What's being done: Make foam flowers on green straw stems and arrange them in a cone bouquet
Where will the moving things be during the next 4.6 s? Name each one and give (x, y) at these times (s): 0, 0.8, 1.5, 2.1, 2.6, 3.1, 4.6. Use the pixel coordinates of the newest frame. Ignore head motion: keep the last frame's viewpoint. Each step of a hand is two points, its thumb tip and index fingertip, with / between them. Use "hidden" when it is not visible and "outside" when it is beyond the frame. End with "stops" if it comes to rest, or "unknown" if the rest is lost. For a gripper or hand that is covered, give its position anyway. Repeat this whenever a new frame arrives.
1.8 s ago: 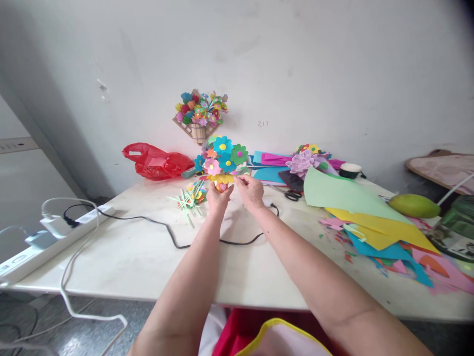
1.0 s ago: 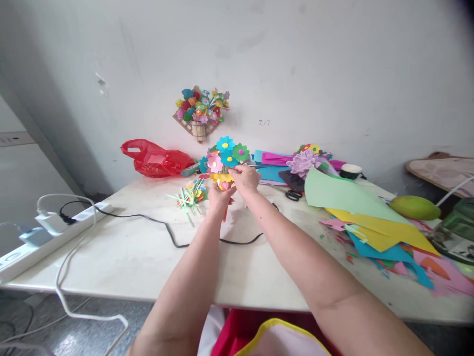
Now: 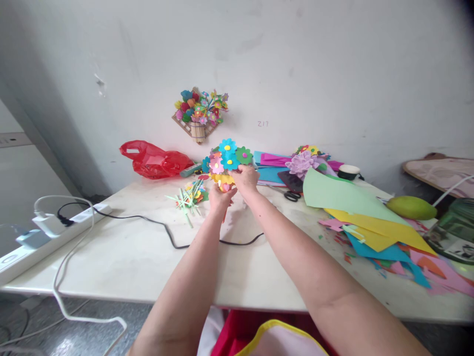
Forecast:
foam flower bouquet in orange cone: (226, 170) (224, 171) (225, 171) (222, 170) (221, 170) (225, 170) (210, 167)
left hand: (236, 190)/(227, 187) (234, 187)/(229, 187) (235, 187)/(230, 188) (233, 188)/(228, 187) (230, 182)/(227, 187) (229, 185)/(231, 187) (223, 183)/(220, 184)
right hand: (230, 170)/(232, 176) (239, 169)/(235, 169) (232, 168)/(232, 173) (228, 176)/(228, 174) (242, 173)/(241, 172) (241, 175)/(241, 177) (243, 175)/(250, 165)

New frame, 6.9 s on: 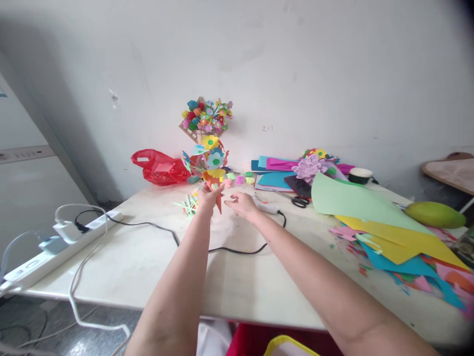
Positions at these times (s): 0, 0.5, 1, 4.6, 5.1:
foam flower bouquet in orange cone: (210, 168) (186, 176) (169, 181) (172, 186) (172, 186)
bunch of green straws: (189, 207) (189, 207) (189, 207) hidden (202, 191)
right hand: (224, 202)/(229, 198) (226, 202)/(226, 199) (220, 203)/(219, 201) unknown

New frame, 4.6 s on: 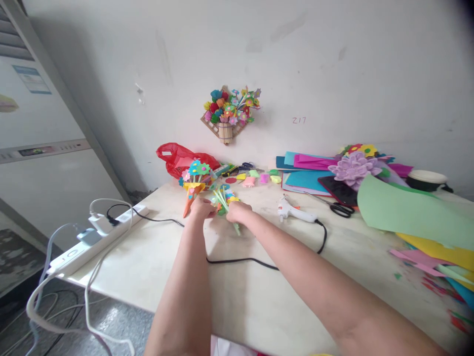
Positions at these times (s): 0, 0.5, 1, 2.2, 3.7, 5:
bunch of green straws: hidden (229, 192) (252, 182) (254, 185) (249, 192) (264, 206)

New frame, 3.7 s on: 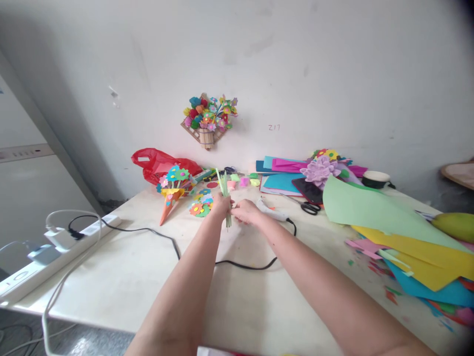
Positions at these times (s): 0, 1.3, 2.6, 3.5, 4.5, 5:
bunch of green straws: (225, 196) (240, 211) stops
blue foam flower: hidden hidden (215, 198) (215, 199) (229, 199) (229, 203)
left hand: (231, 198)/(231, 195) (203, 195)/(204, 195) (214, 186)/(212, 190) (209, 194)/(208, 195) (232, 196)/(227, 202) (232, 200)/(227, 206)
right hand: (231, 212)/(232, 217) (216, 213)/(214, 199) (224, 206)/(220, 202) (223, 196)/(219, 197) (255, 203)/(249, 202) (266, 207)/(264, 203)

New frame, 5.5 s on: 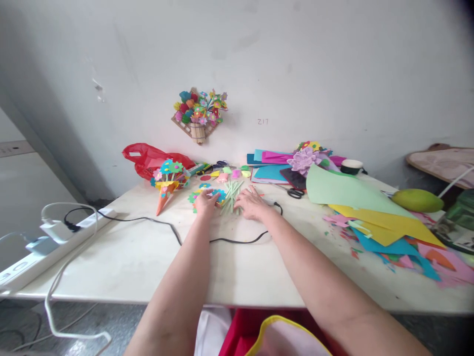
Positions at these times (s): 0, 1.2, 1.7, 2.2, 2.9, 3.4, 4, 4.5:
single green straw: hidden hidden (230, 185) (232, 193) (224, 221) (226, 222) (221, 212) (218, 212)
left hand: (220, 193)/(215, 190) (219, 197)/(216, 194) (230, 186)/(229, 186) (235, 189)/(234, 196) (243, 191)/(237, 199) (241, 190)/(239, 196) (230, 187)/(227, 190) (228, 190)/(226, 193)
right hand: (244, 211)/(235, 212) (242, 187)/(235, 183) (239, 180)/(239, 181) (238, 182)/(241, 187) (236, 186)/(236, 188) (238, 186)/(236, 188) (255, 190)/(256, 188) (257, 200)/(259, 195)

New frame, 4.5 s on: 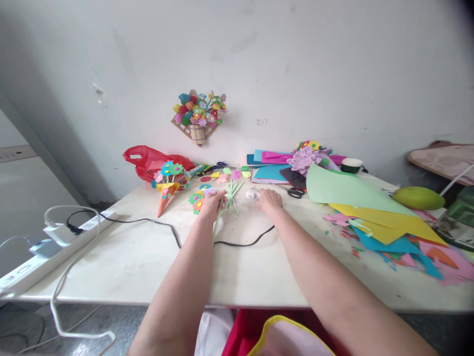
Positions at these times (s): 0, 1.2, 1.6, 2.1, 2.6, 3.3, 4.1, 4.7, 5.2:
white hot glue gun: (256, 196) (257, 185) (256, 185) (256, 185) (257, 185) (257, 185) (257, 185) (260, 194) (256, 198)
left hand: (228, 190)/(226, 194) (231, 193)/(228, 197) (231, 193)/(228, 197) (231, 194)/(228, 197) (232, 194)/(228, 198) (229, 193)/(229, 196) (230, 193)/(229, 196) (218, 189)/(218, 190) (216, 189)/(216, 190)
right hand: (257, 200)/(259, 195) (247, 191)/(251, 195) (246, 192)/(252, 196) (245, 194)/(251, 196) (245, 191)/(253, 195) (245, 194)/(251, 198) (246, 193)/(252, 197) (258, 198)/(262, 195) (255, 190)/(257, 188)

